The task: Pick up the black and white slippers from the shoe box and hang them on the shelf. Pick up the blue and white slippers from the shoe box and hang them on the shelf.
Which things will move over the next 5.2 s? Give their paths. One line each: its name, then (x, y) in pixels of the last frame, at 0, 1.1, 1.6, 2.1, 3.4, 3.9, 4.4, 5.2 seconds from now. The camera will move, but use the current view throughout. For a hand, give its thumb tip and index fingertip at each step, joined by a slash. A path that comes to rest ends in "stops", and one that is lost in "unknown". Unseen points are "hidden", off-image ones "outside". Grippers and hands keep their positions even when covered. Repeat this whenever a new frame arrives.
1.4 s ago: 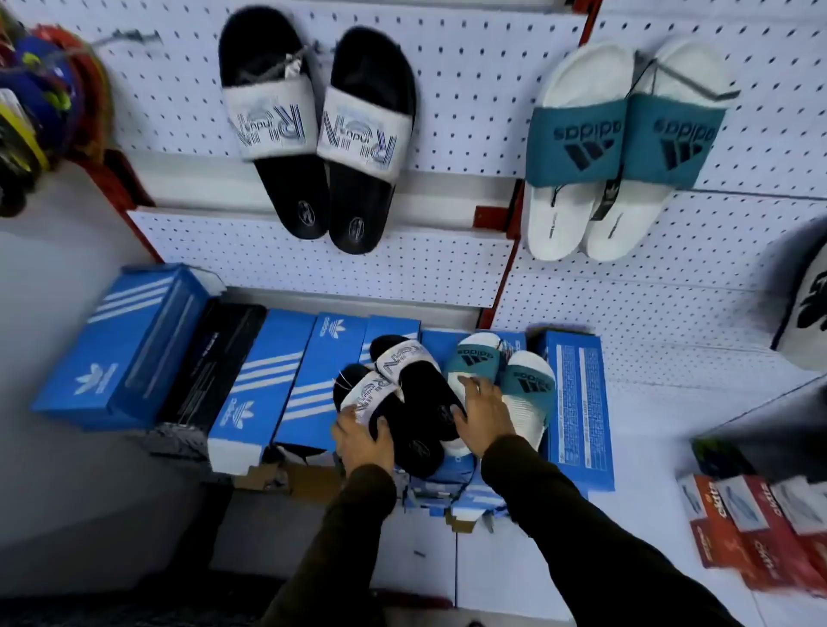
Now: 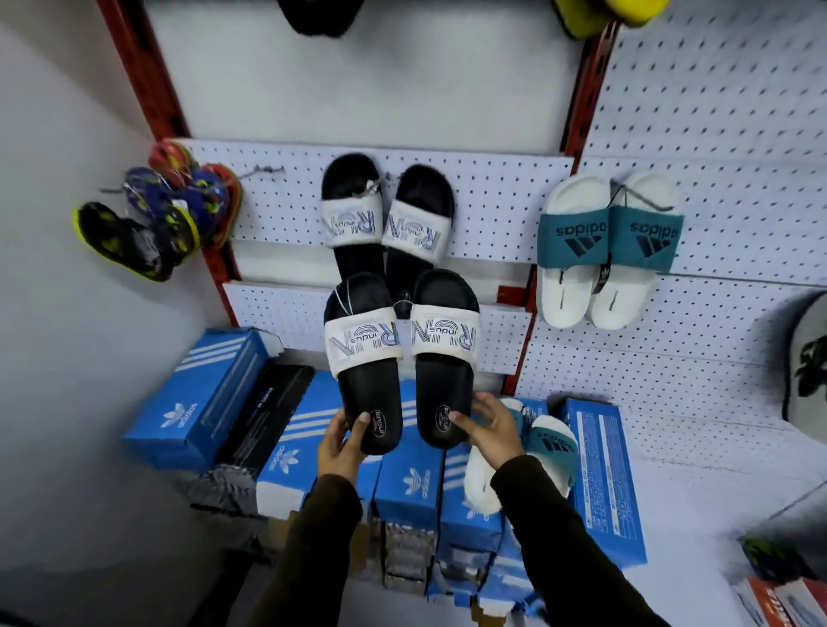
pair of black and white slippers: (402, 356) (371, 269) (368, 250) stops
pair of teal-blue and white Adidas slippers: (527, 452) (527, 452) (527, 452) (520, 460) (554, 374) (639, 263) (611, 285) (607, 274)
left hand: (365, 419)/(363, 411) (335, 329)/(328, 322) (407, 445)/(407, 438) (493, 479)/(463, 469) (504, 453)/(497, 432) (559, 353)/(548, 335) (559, 352)/(540, 339) (603, 292)/(596, 244)
right hand: (452, 417)/(461, 399) (412, 330)/(423, 312) (475, 435)/(484, 426) (532, 529)/(559, 526) (579, 479)/(606, 450) (664, 378)/(685, 352) (643, 371)/(660, 349) (632, 301)/(662, 256)

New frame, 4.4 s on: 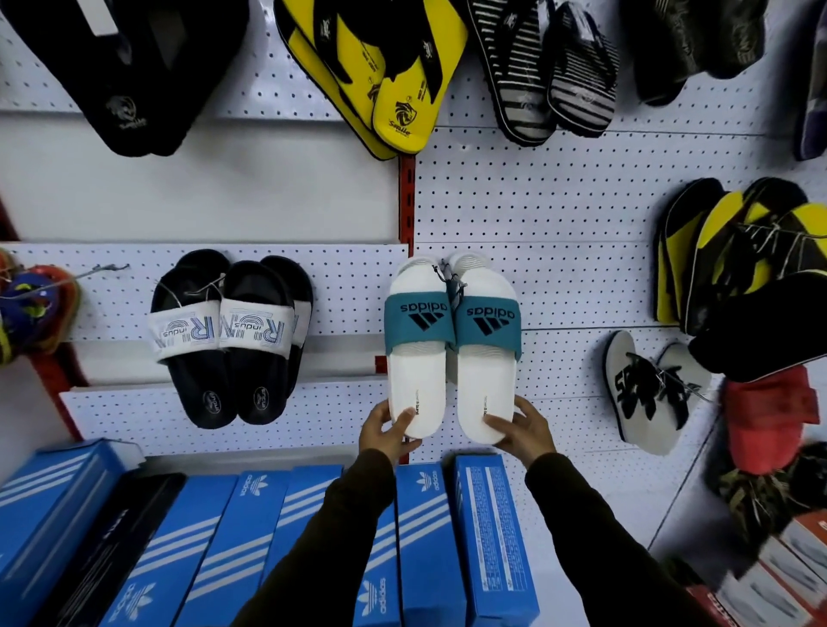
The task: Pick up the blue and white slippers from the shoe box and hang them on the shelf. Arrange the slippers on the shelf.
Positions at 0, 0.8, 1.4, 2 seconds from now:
left hand: (411, 415)/(399, 404) (438, 355)/(426, 314) (319, 354)/(311, 313) (215, 361)/(196, 322)
right hand: (485, 420)/(498, 397) (467, 359)/(482, 319) (372, 350)/(389, 314) (239, 367)/(241, 323)

